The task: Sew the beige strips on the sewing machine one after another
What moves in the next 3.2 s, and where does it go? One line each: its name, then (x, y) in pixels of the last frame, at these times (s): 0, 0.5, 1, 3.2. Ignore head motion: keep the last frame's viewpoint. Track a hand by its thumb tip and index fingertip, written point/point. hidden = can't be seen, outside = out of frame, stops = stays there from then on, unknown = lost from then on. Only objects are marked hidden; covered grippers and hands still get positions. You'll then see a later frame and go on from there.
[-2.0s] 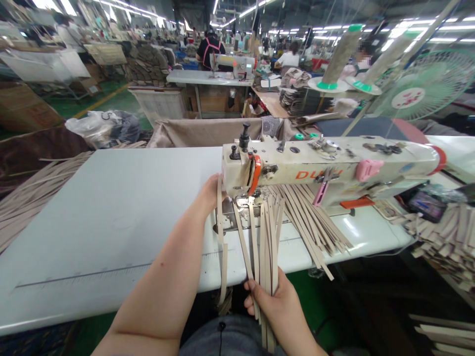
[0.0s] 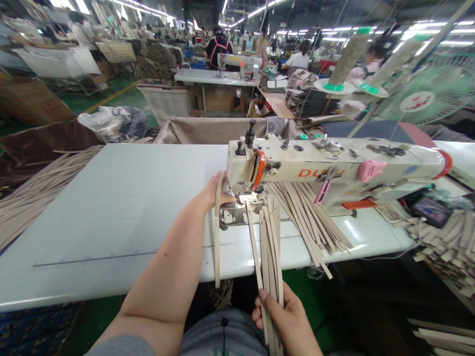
single beige strip: (256, 259) (247, 260) (247, 250) hidden

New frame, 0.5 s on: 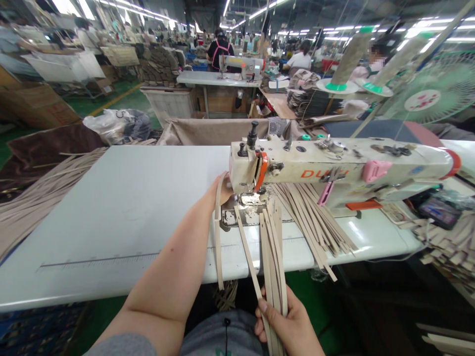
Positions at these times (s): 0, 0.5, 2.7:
right hand: (258, 294)/(262, 295) (254, 282)/(257, 289) (266, 290)/(263, 300)

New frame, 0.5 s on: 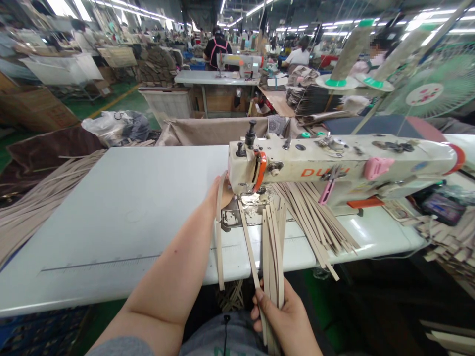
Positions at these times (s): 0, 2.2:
left hand: (238, 185)/(240, 179) (238, 208)/(241, 190)
right hand: (255, 282)/(259, 289) (267, 291)/(264, 301)

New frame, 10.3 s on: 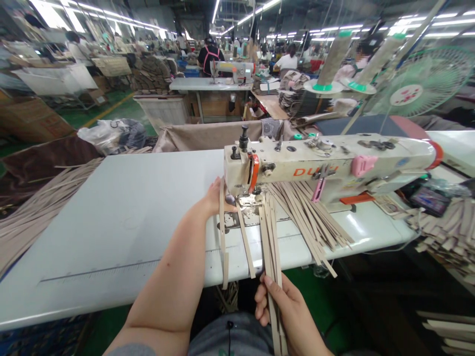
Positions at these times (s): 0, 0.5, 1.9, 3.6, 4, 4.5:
bundle of beige strips: (272, 265) (272, 270) (274, 266) (271, 248) (272, 250) (275, 265)
chain of sewn beige strips: (225, 231) (226, 229) (216, 237) (217, 237) hidden hidden
right hand: (263, 271)/(259, 281) (264, 285)/(258, 286) (263, 283)/(262, 287) (253, 265)/(257, 274) (257, 269)/(259, 277) (269, 278)/(259, 279)

